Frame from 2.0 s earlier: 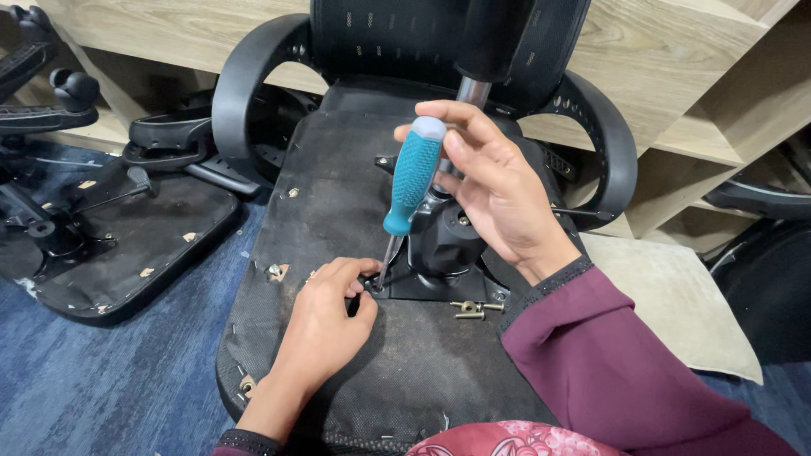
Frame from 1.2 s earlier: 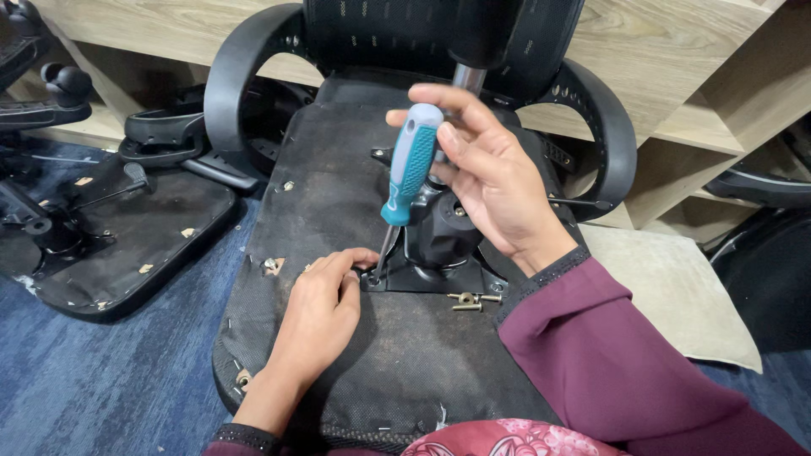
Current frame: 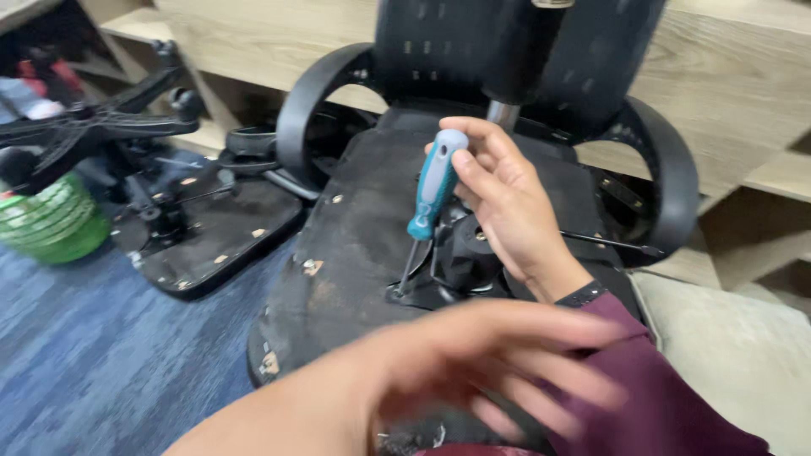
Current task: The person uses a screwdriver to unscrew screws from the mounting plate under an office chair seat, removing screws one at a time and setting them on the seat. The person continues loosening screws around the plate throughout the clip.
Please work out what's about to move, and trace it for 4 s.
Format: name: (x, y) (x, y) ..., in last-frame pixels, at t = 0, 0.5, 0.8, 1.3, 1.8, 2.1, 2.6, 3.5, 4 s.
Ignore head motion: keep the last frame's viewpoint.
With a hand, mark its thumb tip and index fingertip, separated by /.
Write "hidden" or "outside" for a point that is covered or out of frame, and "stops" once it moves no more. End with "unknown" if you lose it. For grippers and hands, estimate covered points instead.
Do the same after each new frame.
teal and grey screwdriver: (430, 203) (441, 207) (451, 204) (437, 207) (445, 209) stops
left hand: outside/(541, 351) outside/(696, 397) unknown
right hand: (460, 154)/(446, 125) (472, 160)/(458, 134) (479, 157)/(466, 131) (463, 167)/(452, 136) (471, 171)/(462, 135) (473, 167)/(466, 132) (483, 161)/(464, 135) (473, 159)/(472, 128) (486, 161)/(474, 128)

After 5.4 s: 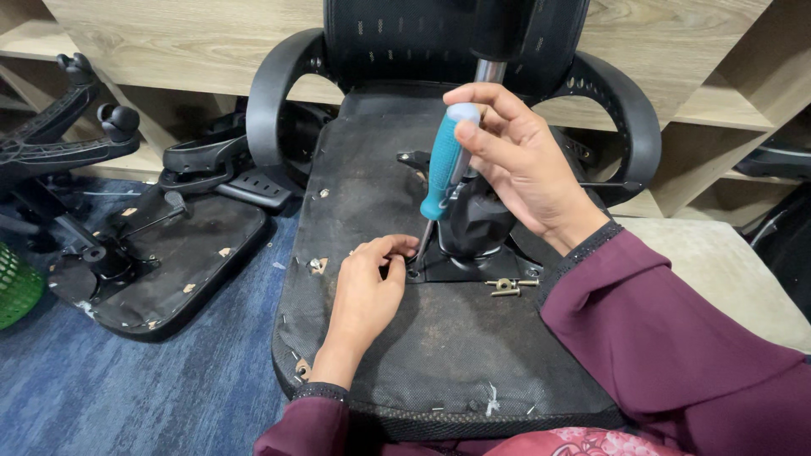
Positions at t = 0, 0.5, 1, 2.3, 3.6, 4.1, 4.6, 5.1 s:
right hand: (462, 117)/(443, 89) (475, 116)/(458, 89) (481, 111)/(454, 93) (462, 122)/(450, 90) (470, 121)/(448, 91) (483, 116)/(457, 93) (458, 128)/(438, 95) (461, 123)/(443, 93)

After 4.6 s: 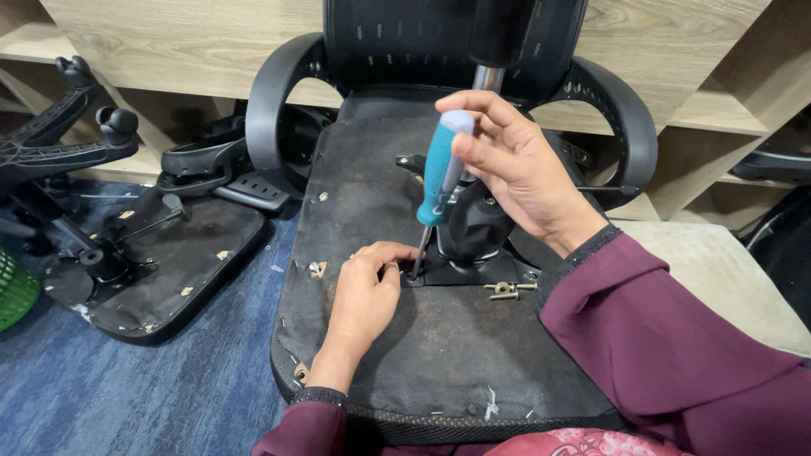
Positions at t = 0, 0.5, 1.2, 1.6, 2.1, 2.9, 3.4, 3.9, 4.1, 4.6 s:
right hand: (459, 133)/(439, 101) (461, 128)/(444, 99) (469, 122)/(448, 101) (471, 118)/(450, 100) (466, 120)/(456, 99) (467, 122)/(458, 97) (478, 119)/(461, 98) (477, 114)/(451, 102) (472, 119)/(457, 97) (480, 116)/(458, 94)

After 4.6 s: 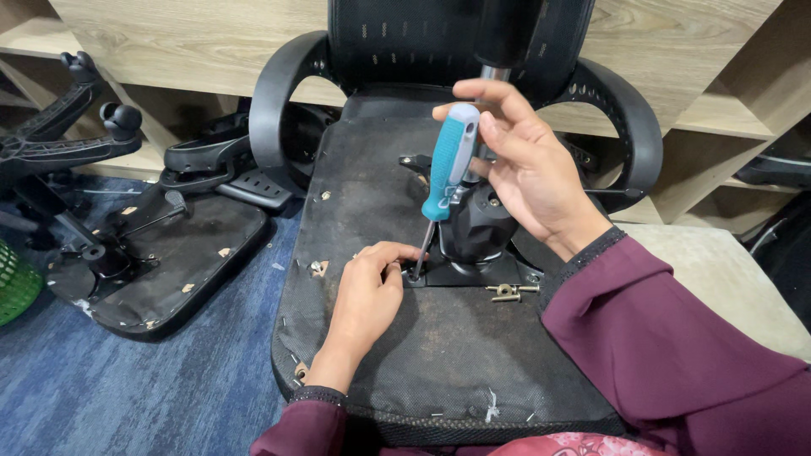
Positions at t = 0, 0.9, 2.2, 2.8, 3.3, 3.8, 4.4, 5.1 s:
left hand: (392, 265)/(416, 253) (393, 264)/(418, 254) (396, 264)/(418, 256) (395, 264)/(418, 254) (394, 266)/(419, 256) (395, 264)/(418, 253) (328, 267)/(308, 230) (320, 271)/(302, 227)

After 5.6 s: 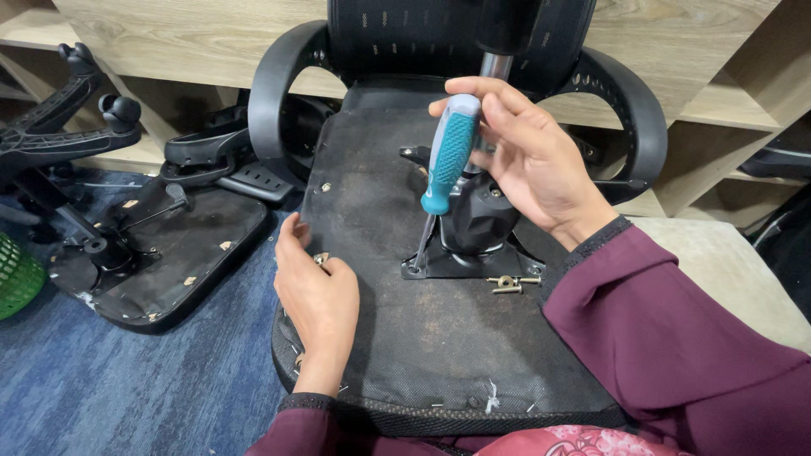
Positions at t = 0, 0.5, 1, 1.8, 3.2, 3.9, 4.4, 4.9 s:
left hand: (322, 261)/(290, 212) (316, 271)/(298, 220) (398, 276)/(400, 254) (413, 281)/(399, 261) (411, 281)/(399, 261) (412, 283)/(400, 261) (413, 282)/(401, 260) (413, 270)/(415, 253)
right hand: (490, 108)/(459, 90) (473, 115)/(451, 95) (473, 115)/(453, 88) (473, 119)/(457, 87) (482, 106)/(456, 91) (484, 108)/(464, 89) (497, 90)/(457, 90) (465, 116)/(445, 95)

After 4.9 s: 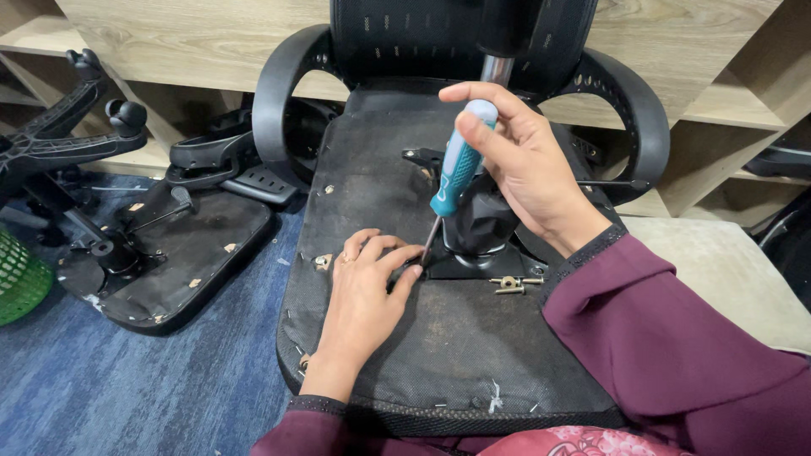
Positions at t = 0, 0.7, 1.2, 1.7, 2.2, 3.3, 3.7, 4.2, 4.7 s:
left hand: (416, 270)/(418, 253) (410, 278)/(405, 249) (411, 279)/(403, 258) stops
right hand: (466, 117)/(447, 96) (487, 109)/(465, 90) (477, 113)/(459, 89) (466, 117)/(458, 89) (473, 116)/(461, 85) (463, 123)/(458, 91) (467, 124)/(459, 96) (460, 129)/(457, 97) (466, 123)/(454, 92)

